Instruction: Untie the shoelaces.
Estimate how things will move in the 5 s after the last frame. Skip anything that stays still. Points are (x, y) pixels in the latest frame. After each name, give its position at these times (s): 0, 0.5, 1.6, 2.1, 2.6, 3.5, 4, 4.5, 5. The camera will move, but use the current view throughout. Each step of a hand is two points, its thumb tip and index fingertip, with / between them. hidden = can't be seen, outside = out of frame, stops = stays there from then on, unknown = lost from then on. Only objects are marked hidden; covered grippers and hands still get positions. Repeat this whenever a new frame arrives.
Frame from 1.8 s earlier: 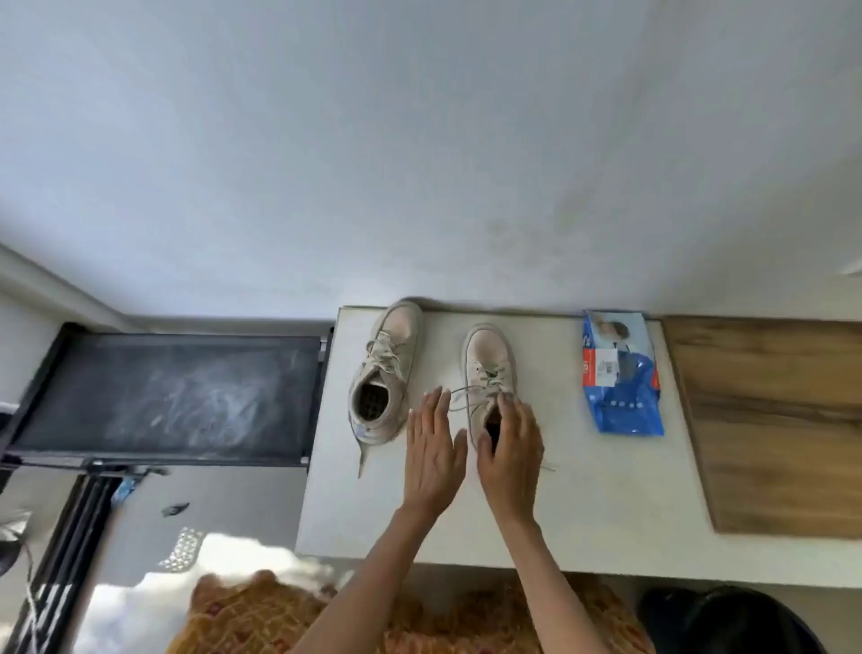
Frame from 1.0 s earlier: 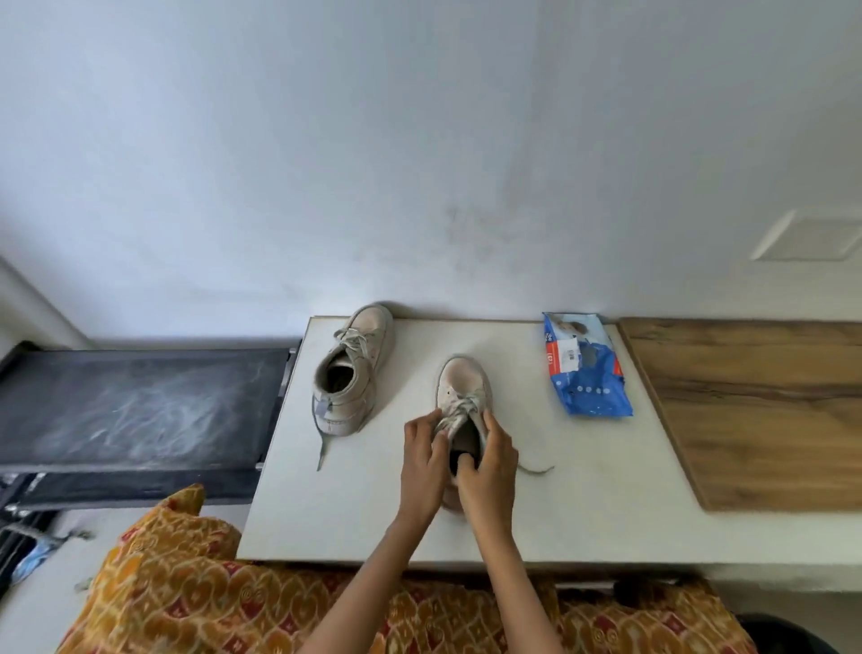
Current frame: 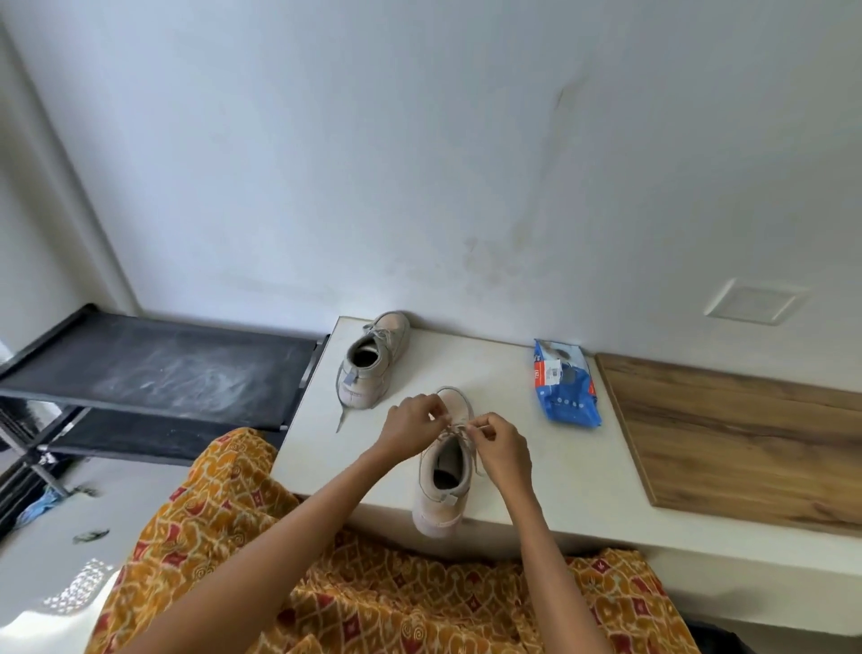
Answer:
left hand: (447, 417)/(444, 420) (456, 409)/(458, 412) (468, 399)/(465, 404) (411, 406)/(404, 414) (480, 378)/(464, 393) (456, 410)/(457, 411) (433, 450)/(443, 447) (406, 470)/(389, 483) (451, 448)/(449, 448)
right hand: (468, 424)/(470, 427) (470, 392)/(471, 388) (478, 394)/(473, 394) (514, 430)/(521, 416) (452, 438)/(456, 433) (457, 426)/(453, 423) (442, 459)/(449, 458) (467, 416)/(469, 427) (462, 457)/(452, 452)

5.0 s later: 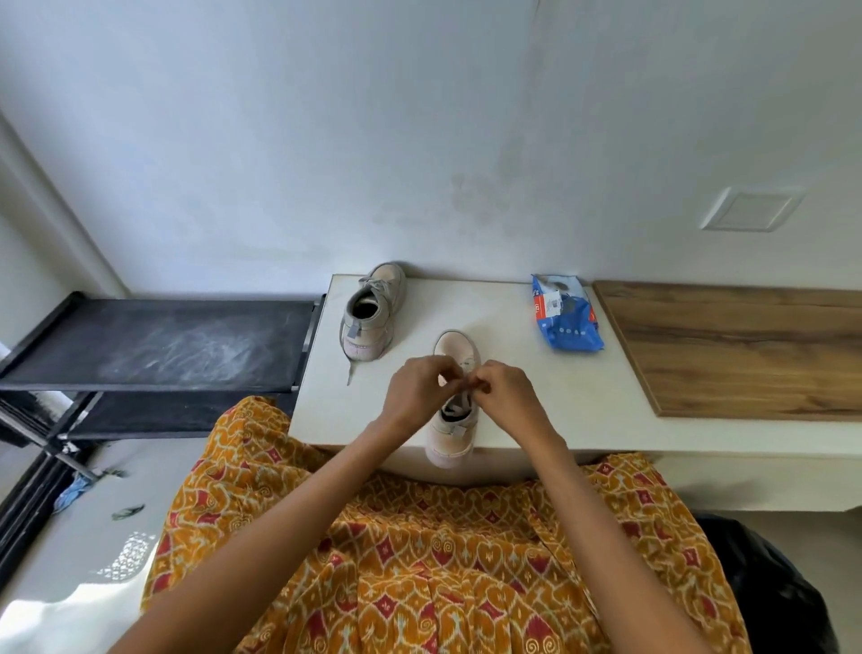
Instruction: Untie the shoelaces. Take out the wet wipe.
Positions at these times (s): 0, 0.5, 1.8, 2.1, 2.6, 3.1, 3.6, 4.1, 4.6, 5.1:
beige lace-up sneaker: (454, 399) (453, 396) (453, 395) (450, 364) (454, 322) (446, 337) stops
blue wet wipe pack: (566, 314) (566, 314) (566, 314) (566, 314) (566, 314) (567, 304) (546, 326) stops
white wet wipe: hidden hidden hidden hidden hidden hidden hidden hidden (541, 321) (547, 297)
left hand: (462, 381)/(459, 381) (446, 377)/(438, 373) (443, 380)/(429, 376) (438, 355)/(447, 347) (459, 325)/(457, 327) (549, 309)/(538, 301) (526, 325)/(530, 328) (523, 328)/(525, 322) (523, 326)/(522, 320) (557, 300)/(543, 288)
right hand: (473, 388)/(463, 385) (472, 374)/(467, 371) (466, 394)/(473, 385) (471, 356)/(467, 354) (475, 328)/(475, 328) (556, 317)/(564, 304) (558, 329)/(551, 326) (546, 321)/(546, 327) (559, 311)/(554, 312) (561, 299)/(556, 301)

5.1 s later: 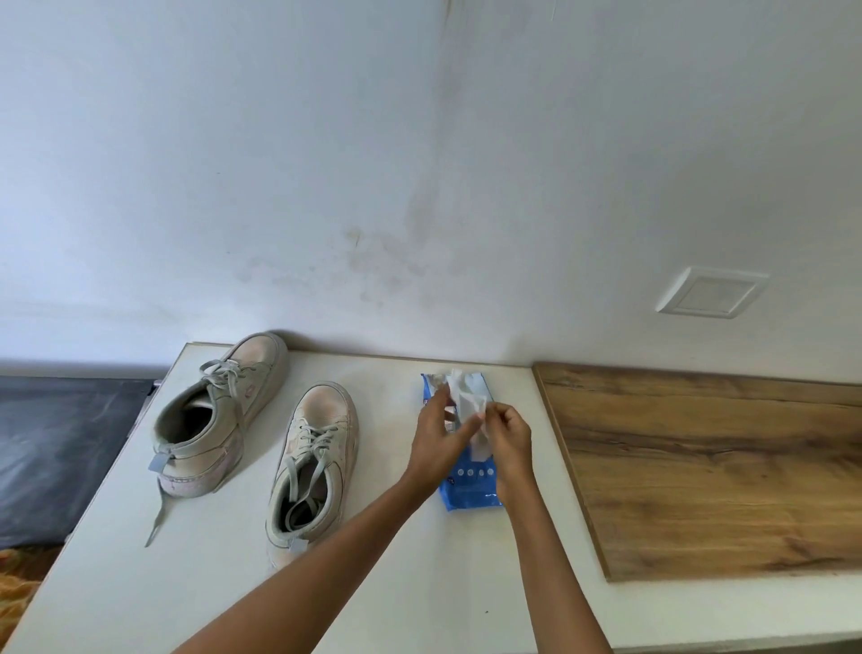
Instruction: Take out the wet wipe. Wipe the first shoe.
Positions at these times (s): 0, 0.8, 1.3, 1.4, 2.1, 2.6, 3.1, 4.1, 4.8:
beige lace-up sneaker: (312, 468) (312, 468) (312, 468) (312, 468) (312, 468) (301, 485) (301, 495) (305, 512) (304, 480)
blue wet wipe pack: (465, 448) (495, 406) (518, 408) (522, 413) (510, 421) stops
white wet wipe: (469, 402) (443, 407) (444, 406) (440, 415) (388, 438) (309, 514) (346, 511) (330, 494) (264, 506)
left hand: (480, 411)/(464, 389) (432, 404)/(423, 394) (436, 390)/(439, 401) (435, 394)/(439, 406) (364, 404)/(366, 392) (283, 511)/(276, 491) (252, 485)/(272, 468) (271, 543)/(274, 521) (262, 486)/(266, 500)
right hand: (488, 405)/(480, 406) (472, 419)/(481, 435) (498, 407)/(502, 400) (470, 400)/(474, 387) (403, 429)/(381, 430) (325, 502)/(318, 481) (355, 518)/(385, 488) (324, 515)/(328, 482) (258, 530)/(257, 518)

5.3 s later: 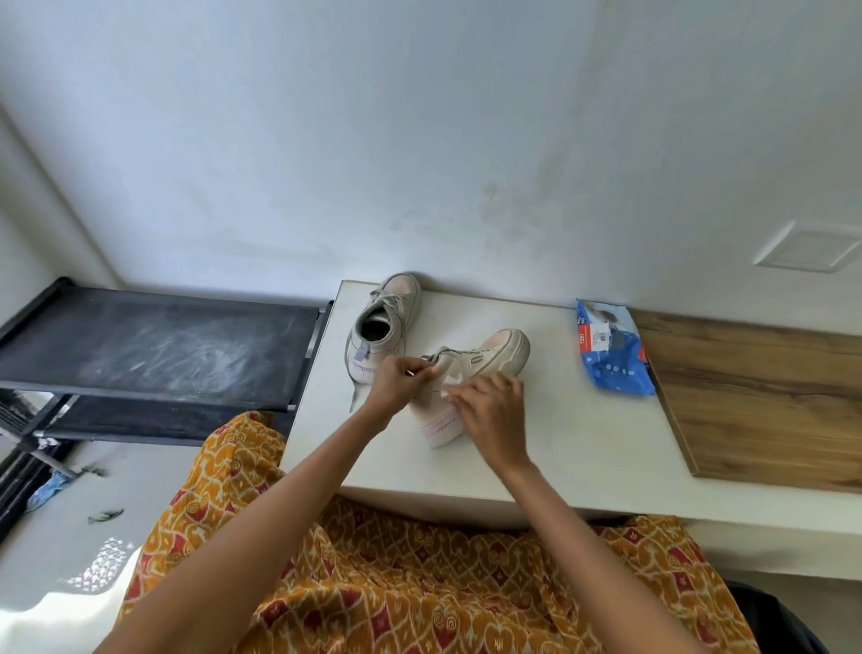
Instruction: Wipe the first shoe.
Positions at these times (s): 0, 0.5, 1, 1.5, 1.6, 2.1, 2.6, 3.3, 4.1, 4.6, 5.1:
beige lace-up sneaker: (461, 376) (464, 384) (456, 381) (458, 382) (458, 383) (459, 383) (461, 385) (454, 389) (456, 384) (461, 386) (475, 386)
white wet wipe: (451, 391) (502, 367) (481, 355) (488, 351) (482, 360) (490, 349) (494, 347) (462, 380) (489, 347) (482, 374) (462, 401)
left hand: (439, 368)/(434, 383) (434, 364)/(432, 366) (424, 361)/(422, 366) (428, 360)/(424, 369) (428, 360)/(424, 368) (430, 362)/(429, 363) (437, 378)/(430, 367) (425, 373)/(427, 363) (428, 364)/(431, 361) (445, 371)/(448, 370) (441, 399)/(454, 377)
right hand: (450, 397)/(448, 390) (501, 366)/(509, 366) (491, 368)/(490, 366) (506, 371)/(494, 357) (499, 382)/(482, 365) (500, 350)/(491, 347) (497, 366)/(501, 348) (466, 406)/(464, 377) (503, 367)/(496, 362) (485, 390)/(478, 369) (463, 417)/(462, 419)

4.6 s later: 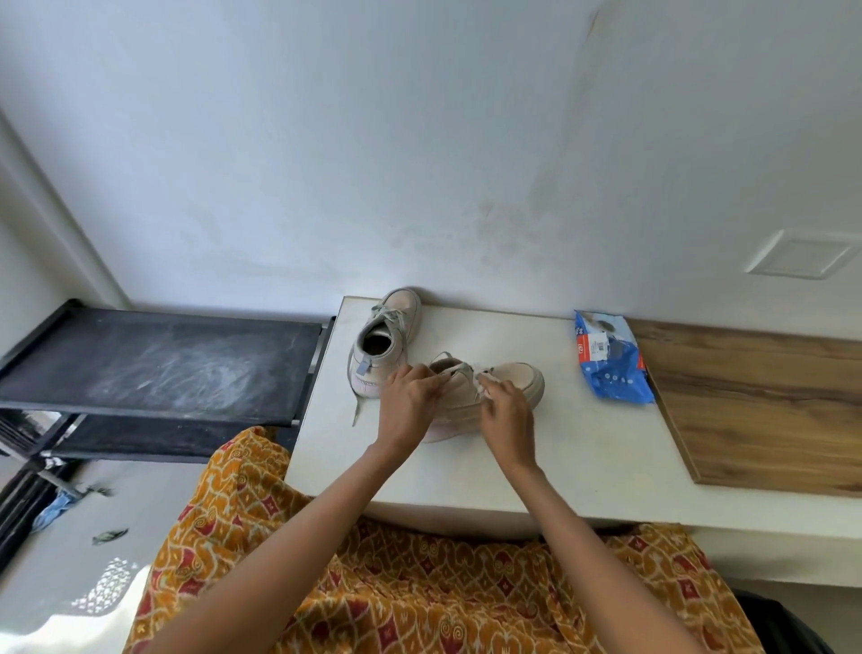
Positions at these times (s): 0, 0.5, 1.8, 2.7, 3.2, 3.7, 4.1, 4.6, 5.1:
white wet wipe: (481, 384) (462, 411) (467, 370) (493, 372) (477, 368) (484, 373) (458, 370) (489, 376) (510, 378)
left hand: (445, 381)/(448, 380) (441, 410)/(454, 388) (440, 437)/(446, 394) (467, 379)/(463, 376) (437, 379)/(440, 387) (447, 403)/(449, 404) (434, 382)/(432, 388) (424, 418)/(434, 387) (430, 406)/(442, 388)
right hand: (485, 400)/(477, 379) (464, 427)/(463, 429) (466, 395)/(465, 370) (478, 387)/(483, 377) (477, 387)/(476, 376) (473, 395)/(473, 385) (461, 390)/(462, 383) (495, 394)/(494, 382) (521, 402)/(518, 376)

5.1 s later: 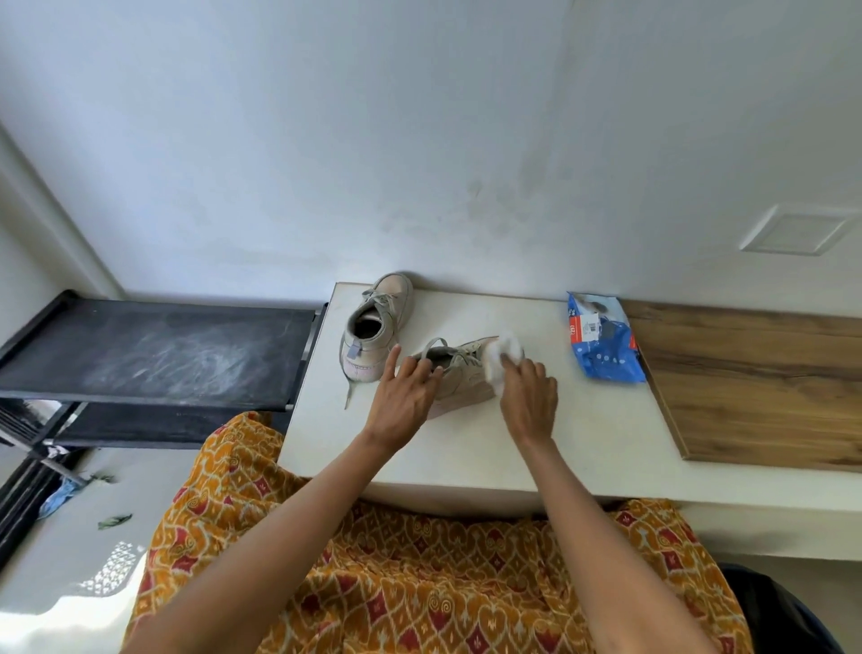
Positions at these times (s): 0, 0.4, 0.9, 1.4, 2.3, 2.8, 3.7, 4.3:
white wet wipe: (500, 360) (503, 360) (470, 371) (490, 380) (475, 376) (469, 374) (517, 358) (493, 359)
left hand: (420, 388)/(432, 371) (411, 388)/(436, 367) (408, 378)/(426, 373) (406, 382)/(421, 370) (439, 412)/(412, 374) (433, 415)/(412, 376) (453, 413)/(438, 381) (451, 414)/(439, 379)
right hand: (511, 384)/(508, 358) (519, 390)/(510, 369) (482, 364)/(473, 348) (503, 390)/(493, 382) (478, 383)/(478, 365) (473, 396)/(469, 373) (504, 379)/(517, 361) (486, 376)/(488, 358)

